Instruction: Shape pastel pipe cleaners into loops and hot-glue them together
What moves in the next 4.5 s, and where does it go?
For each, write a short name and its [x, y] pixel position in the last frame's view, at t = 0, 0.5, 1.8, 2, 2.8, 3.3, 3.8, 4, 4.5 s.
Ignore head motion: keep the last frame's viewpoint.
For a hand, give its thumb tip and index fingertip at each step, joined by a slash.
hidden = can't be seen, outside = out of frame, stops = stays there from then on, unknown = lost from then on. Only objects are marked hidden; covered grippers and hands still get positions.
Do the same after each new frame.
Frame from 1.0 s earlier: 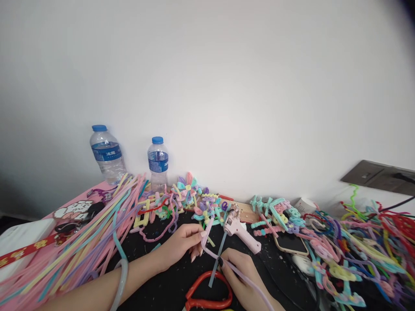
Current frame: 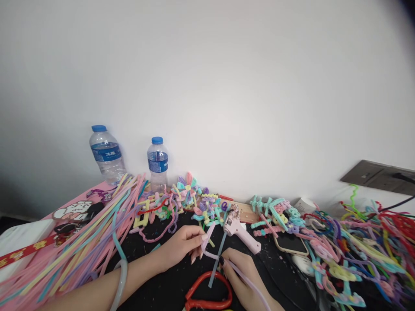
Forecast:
lavender pipe cleaner: [228, 263] [228, 262] [227, 260] [227, 260] [226, 258] [223, 261] [227, 255] stops
left hand: [210, 235]/[203, 249] [209, 236]/[206, 252] [210, 233]/[204, 246] [213, 241]/[205, 252] [212, 266]/[204, 275] [213, 271]/[202, 281] [216, 260]/[216, 256] [215, 253]/[216, 254] [212, 254]/[215, 255]
right hand: [223, 258]/[226, 276] [223, 258]/[228, 277] [227, 259]/[234, 280] [228, 257]/[234, 279] [229, 253]/[233, 273] [226, 254]/[223, 272] [232, 249]/[234, 270] stops

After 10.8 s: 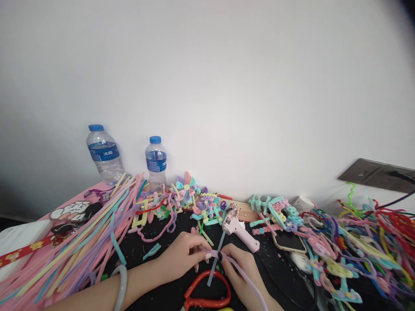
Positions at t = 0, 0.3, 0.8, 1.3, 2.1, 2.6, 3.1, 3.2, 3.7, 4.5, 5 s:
right hand: [221, 255]/[222, 269] [221, 256]/[221, 268] [221, 255]/[221, 267] [221, 255]/[221, 269] [221, 255]/[219, 267] [224, 251]/[231, 271] [225, 251]/[228, 269] [226, 251]/[228, 269] [228, 254]/[233, 276] [224, 256]/[229, 275] [227, 251]/[230, 270]

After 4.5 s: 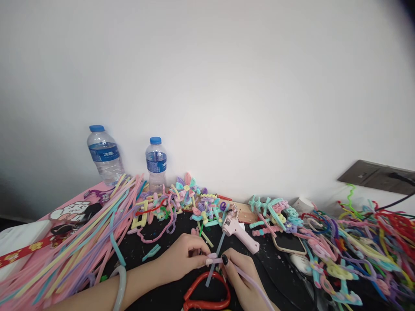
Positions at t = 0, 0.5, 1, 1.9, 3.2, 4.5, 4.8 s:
lavender pipe cleaner: [221, 261] [223, 255] [224, 251] stops
left hand: [215, 258]/[211, 264] [213, 250]/[211, 256] [211, 239]/[208, 249] [208, 235]/[202, 244] [206, 231]/[205, 243] [210, 239]/[208, 249] [209, 236]/[205, 249]
right hand: [224, 257]/[229, 277] [226, 253]/[229, 272] [227, 252]/[229, 269] [228, 249]/[230, 268] [231, 247]/[231, 266] stops

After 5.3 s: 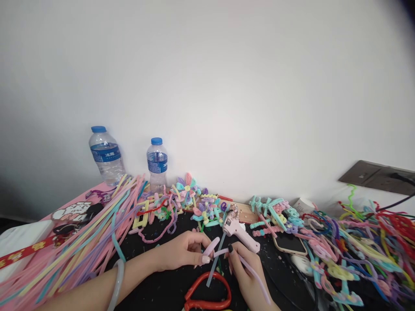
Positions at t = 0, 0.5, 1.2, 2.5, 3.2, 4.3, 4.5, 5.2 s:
lavender pipe cleaner: [226, 251] [226, 250] [226, 250] [224, 251] [220, 258] [224, 251] stops
left hand: [212, 261]/[212, 260] [212, 251]/[207, 248] [212, 243]/[208, 247] [211, 247]/[207, 253] [210, 238]/[204, 247] [212, 242]/[202, 250] [211, 238]/[203, 248] [211, 240]/[202, 252]
right hand: [229, 247]/[232, 268] [230, 247]/[232, 268] [231, 248]/[231, 268] [228, 247]/[232, 269] [222, 253]/[225, 273] [227, 250]/[230, 269] stops

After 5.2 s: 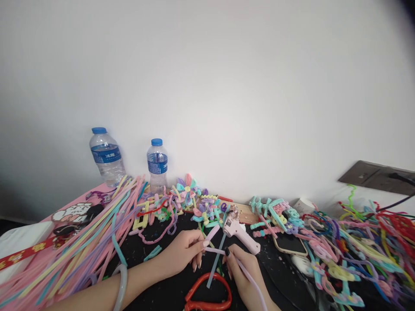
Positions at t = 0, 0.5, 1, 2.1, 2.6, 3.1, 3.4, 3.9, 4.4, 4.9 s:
left hand: [211, 241]/[203, 253] [209, 238]/[208, 248] [209, 239]/[208, 246] [209, 241]/[209, 248] [210, 240]/[208, 249] [212, 257]/[206, 269] [212, 268]/[202, 284] [213, 261]/[215, 254] [210, 250]/[212, 255] [210, 256]/[212, 262]

